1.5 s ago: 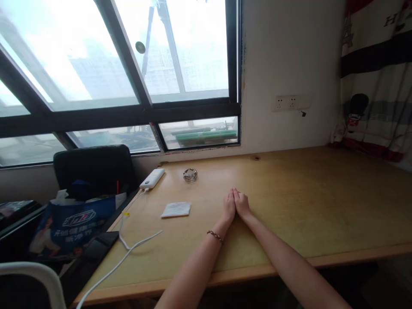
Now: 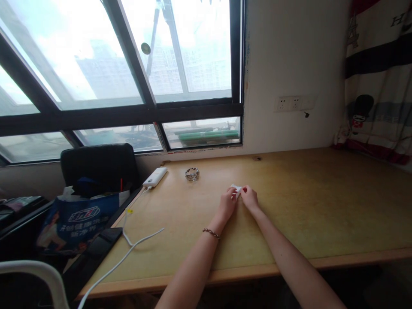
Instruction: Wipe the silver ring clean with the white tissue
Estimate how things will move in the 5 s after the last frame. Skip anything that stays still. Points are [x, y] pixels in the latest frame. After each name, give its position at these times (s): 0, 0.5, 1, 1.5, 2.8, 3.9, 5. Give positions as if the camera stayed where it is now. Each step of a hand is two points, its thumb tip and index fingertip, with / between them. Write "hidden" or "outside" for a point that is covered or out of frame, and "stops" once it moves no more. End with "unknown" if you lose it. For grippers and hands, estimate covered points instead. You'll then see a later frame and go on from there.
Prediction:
white tissue: [237, 190] [233, 190] [237, 184] [233, 183] [238, 188] [244, 185] [240, 196]
silver ring bangle: [192, 174] [192, 174] [192, 174] [192, 174] [192, 173] [240, 182] [237, 189]
left hand: [235, 196]/[239, 190] [230, 191]/[229, 193] [237, 189]/[234, 187] [230, 185]/[234, 186] [200, 177]/[196, 173] [239, 192]/[235, 183] [239, 198]/[232, 194]
right hand: [242, 189]/[241, 191] [238, 189]/[238, 190] [242, 185]/[240, 182] [237, 186]/[241, 178] [244, 185]/[243, 188] [246, 182]/[244, 179] [239, 189]/[239, 192]

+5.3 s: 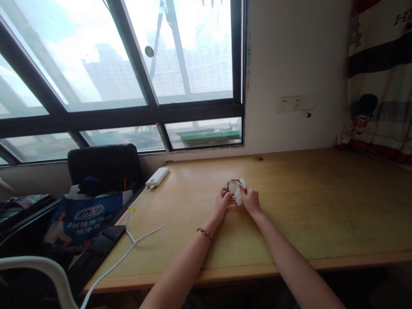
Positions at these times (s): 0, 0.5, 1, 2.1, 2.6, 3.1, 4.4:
white tissue: [240, 193] [237, 197] [239, 200] stops
left hand: [233, 193]/[231, 192] [232, 194]/[233, 191] [239, 196]/[240, 190] [235, 193]/[238, 190] unknown

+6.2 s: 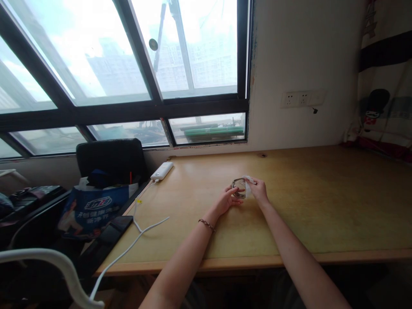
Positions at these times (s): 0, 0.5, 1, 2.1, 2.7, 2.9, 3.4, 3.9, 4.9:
white tissue: [248, 186] [239, 180] [231, 189] [245, 185] [241, 187] [247, 179] [234, 183] [228, 187] [240, 181]
silver ring bangle: [240, 188] [231, 181] [232, 182] [243, 179] [243, 179] [249, 176] [235, 180] [239, 184] [237, 191]
left hand: [237, 189]/[240, 188] [232, 187]/[230, 180] [227, 182]/[230, 180] [235, 185]/[234, 181] [233, 186]/[237, 184] [237, 188]/[238, 180] [237, 186]/[231, 176] [229, 182]/[226, 175] [229, 182]/[236, 182]
right hand: [246, 179]/[244, 178] [236, 187]/[232, 186] [230, 192]/[227, 186] [253, 176]/[243, 175] [254, 177]/[244, 175] [257, 176]/[249, 172] [246, 180]/[239, 177] [246, 178]/[239, 178] [250, 178]/[241, 184]

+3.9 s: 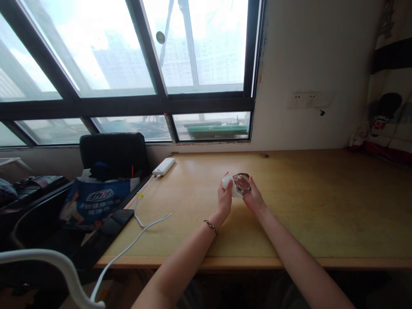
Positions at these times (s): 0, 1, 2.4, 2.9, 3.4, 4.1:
white tissue: [230, 186] [243, 181] [243, 182] [244, 181] [238, 193] [239, 184]
silver ring bangle: [242, 184] [240, 191] [254, 179] [252, 187] [248, 190] [245, 192]
left hand: [231, 181]/[228, 173] [232, 181]/[239, 181] [257, 204]/[249, 183] [252, 195]/[252, 183] [238, 184]/[240, 181] [239, 184]/[240, 181]
right hand: [249, 178]/[242, 178] [253, 178]/[243, 183] [260, 176]/[256, 177] [258, 177]/[242, 180] [259, 179]/[249, 181] [251, 182]/[245, 181]

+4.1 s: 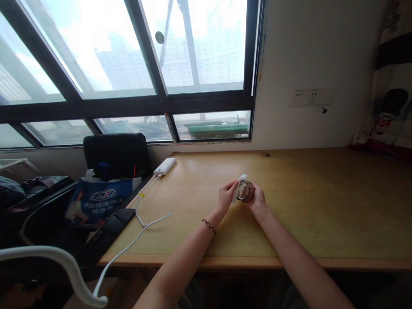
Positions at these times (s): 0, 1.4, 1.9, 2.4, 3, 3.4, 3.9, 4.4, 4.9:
white tissue: [239, 184] [238, 182] [241, 203] [234, 195] [240, 191] [241, 191] [244, 195] [254, 186] [250, 187]
silver ring bangle: [245, 191] [245, 187] [240, 186] [243, 182] [292, 169] stops
left hand: [239, 184]/[240, 180] [241, 189]/[243, 180] [233, 181]/[241, 189] [233, 183]/[236, 186] [233, 182]/[236, 182] [233, 182]/[237, 182] [235, 182]/[245, 185] [236, 183]/[232, 178] [241, 187]/[241, 187]
right hand: [251, 182]/[245, 181] [255, 177]/[250, 185] [237, 187]/[240, 192] [239, 189]/[240, 189] [288, 173]/[289, 172] [290, 170]/[291, 170] [250, 183]/[246, 185] [263, 178]/[263, 178] [257, 181]/[256, 181]

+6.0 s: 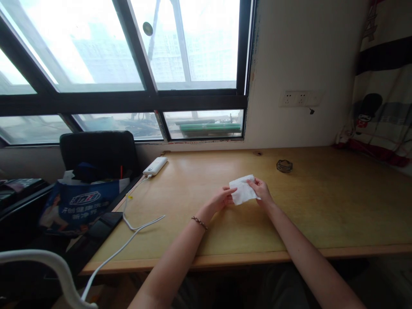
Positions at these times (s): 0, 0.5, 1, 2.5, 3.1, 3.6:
white tissue: [243, 190] [238, 183] [241, 184] [239, 182] [243, 186] [248, 186]
left hand: [235, 188]/[238, 189] [230, 186]/[231, 183] [227, 186]/[228, 186] [240, 191]/[227, 173] [241, 194]/[245, 187] [241, 200]/[245, 199]
right hand: [249, 181]/[247, 180] [249, 184]/[248, 181] [253, 183]/[249, 185] [244, 188]/[234, 183] [252, 177]/[246, 172] [255, 183]/[256, 176]

